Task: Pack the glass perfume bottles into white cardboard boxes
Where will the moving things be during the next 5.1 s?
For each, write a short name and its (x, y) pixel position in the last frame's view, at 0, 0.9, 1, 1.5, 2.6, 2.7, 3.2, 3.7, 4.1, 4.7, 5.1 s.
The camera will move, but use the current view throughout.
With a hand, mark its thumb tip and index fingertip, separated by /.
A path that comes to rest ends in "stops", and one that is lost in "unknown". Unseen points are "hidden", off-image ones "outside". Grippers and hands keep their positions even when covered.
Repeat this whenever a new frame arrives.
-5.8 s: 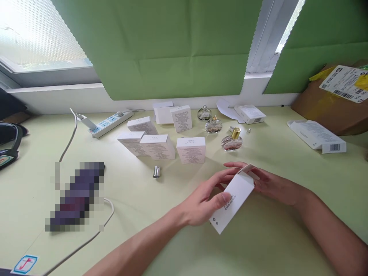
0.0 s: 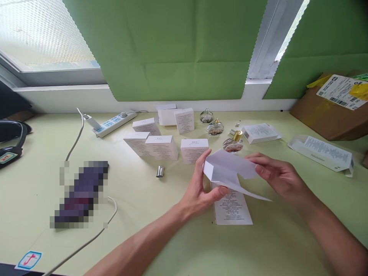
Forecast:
white perfume box with red picture: (232, 205) (232, 205) (232, 205) (232, 205) (232, 205) (232, 205) (232, 205) (234, 203) (233, 201) (233, 191) (233, 191)
white folded cardboard insert: (231, 170) (244, 172) (247, 169) (246, 172) (246, 171) (245, 171) (241, 166) (244, 154) (260, 154) (278, 155) (273, 156)
left hand: (227, 190)/(210, 151) (219, 178)/(220, 160) (220, 178)/(221, 159) (223, 178)/(222, 165) (220, 178)/(230, 166) (224, 182)/(232, 166) (214, 170)/(229, 163) (228, 189)/(221, 185) (232, 192)/(231, 181) (229, 188)/(231, 172) (232, 190)/(224, 166)
right hand: (253, 168)/(243, 165) (247, 184)/(237, 165) (247, 179)/(240, 162) (246, 188)/(246, 146) (253, 168)/(250, 152) (254, 168)/(251, 147) (247, 172)/(242, 166) (253, 163)/(250, 158) (263, 168)/(258, 161) (277, 170)/(272, 157) (273, 171)/(273, 155)

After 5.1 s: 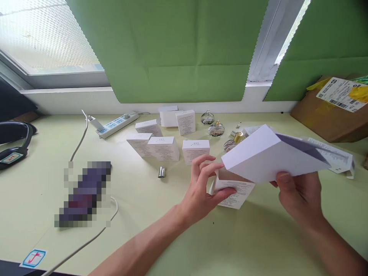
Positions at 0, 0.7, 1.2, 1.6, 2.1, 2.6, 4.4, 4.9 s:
white perfume box with red picture: (233, 190) (231, 186) (229, 183) (229, 180) (227, 179) (225, 181) (228, 181) (229, 185)
white folded cardboard insert: (271, 156) (263, 157) (253, 151) (255, 149) (252, 145) (238, 152) hidden hidden
left hand: (233, 190)/(225, 167) (232, 190)/(219, 163) (229, 186)/(214, 158) (228, 185)/(214, 158) (225, 183)/(218, 161) (226, 183)/(212, 162) (225, 178)/(214, 158) (222, 178)/(223, 165)
right hand: (273, 172)/(273, 155) (265, 173)/(267, 162) (268, 169)/(260, 148) (272, 164)/(253, 141) (267, 162)/(250, 146) (250, 166)/(247, 151) unknown

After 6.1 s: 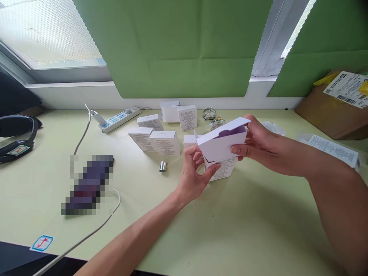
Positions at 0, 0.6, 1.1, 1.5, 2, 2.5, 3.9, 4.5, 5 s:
white folded cardboard insert: (223, 141) (221, 141) (221, 140) (221, 139) (225, 145) (227, 151) (223, 155) (223, 159) (222, 160)
left hand: (219, 167)/(203, 155) (218, 166)/(208, 149) (212, 162)/(210, 151) (210, 161)/(208, 149) (211, 163)/(209, 148) (213, 166)/(212, 151) (204, 160)/(208, 155) (208, 159)/(208, 153) (210, 162)/(209, 152)
right hand: (233, 152)/(231, 139) (231, 149)/(224, 140) (230, 151)/(226, 140) (231, 145)/(226, 137) (231, 156)/(228, 147) (236, 147)/(229, 144) (231, 149)/(234, 156) (229, 154)/(233, 160) (228, 156)/(229, 164)

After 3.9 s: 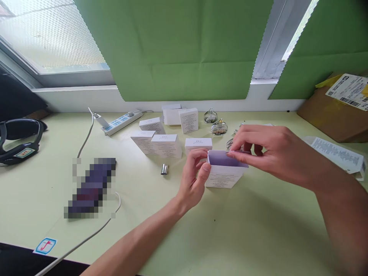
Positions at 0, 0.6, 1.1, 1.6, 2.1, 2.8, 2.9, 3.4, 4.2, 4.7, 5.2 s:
white perfume box with red picture: (224, 175) (225, 175) (224, 175) (223, 175) (225, 174) (224, 174) (223, 174) (205, 204) (222, 181) (222, 184) (222, 181)
white folded cardboard insert: (225, 159) (225, 162) (224, 164) (224, 165) (225, 166) (224, 165) (223, 165) (223, 169) (222, 176) hidden hidden
round glass perfume bottle with gold cap: (230, 143) (230, 143) (230, 143) (230, 143) (230, 143) (236, 140) (236, 140) (245, 137) (260, 136) (231, 156) (224, 160)
left hand: (206, 163)/(210, 158) (210, 163)/(210, 156) (212, 166)/(211, 155) (213, 167)/(212, 156) (214, 171)/(212, 156) (211, 167)/(211, 149) (211, 166)/(211, 150) (205, 159)/(204, 150) (209, 167)/(202, 165) (211, 169)/(217, 166) (215, 175)/(220, 160)
right hand: (233, 153)/(236, 160) (231, 158)/(235, 164) (230, 160)/(231, 167) (225, 165)/(228, 172) (246, 139)/(240, 138) (235, 147)/(233, 128) (234, 147)/(232, 128) (241, 140)/(246, 111) (263, 141)/(266, 87) (237, 166)/(232, 116) (231, 168)/(219, 145)

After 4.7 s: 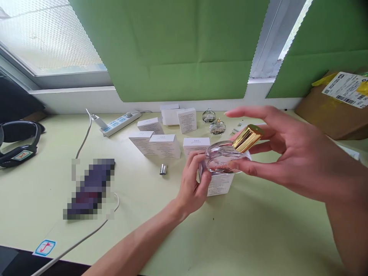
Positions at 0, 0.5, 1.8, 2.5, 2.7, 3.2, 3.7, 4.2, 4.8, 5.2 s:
white perfume box with red picture: (219, 182) (219, 179) (216, 177) (216, 177) (215, 177) (214, 177) (217, 174) stops
white folded cardboard insert: hidden hidden (207, 164) (208, 166) (207, 166) (207, 165) (221, 163) (222, 165) (223, 168) hidden
round glass perfume bottle with gold cap: (225, 155) (220, 159) (218, 162) (216, 166) (216, 164) (216, 166) (216, 168) stops
left hand: (208, 169)/(214, 165) (213, 174)/(217, 159) (218, 176)/(214, 157) (216, 175)/(215, 157) (216, 175)/(215, 157) (214, 174)/(213, 154) (206, 170)/(211, 157) (208, 168)/(210, 155) (206, 169)/(212, 167) (209, 173)/(210, 172)
right hand: (232, 164)/(227, 115) (227, 166)/(215, 144) (220, 169)/(214, 160) (220, 168)/(216, 168) (222, 167)/(217, 168) (224, 171)/(216, 176) (237, 152)/(230, 144) (232, 168)/(217, 165) (230, 162)/(222, 163) (226, 169)/(227, 170)

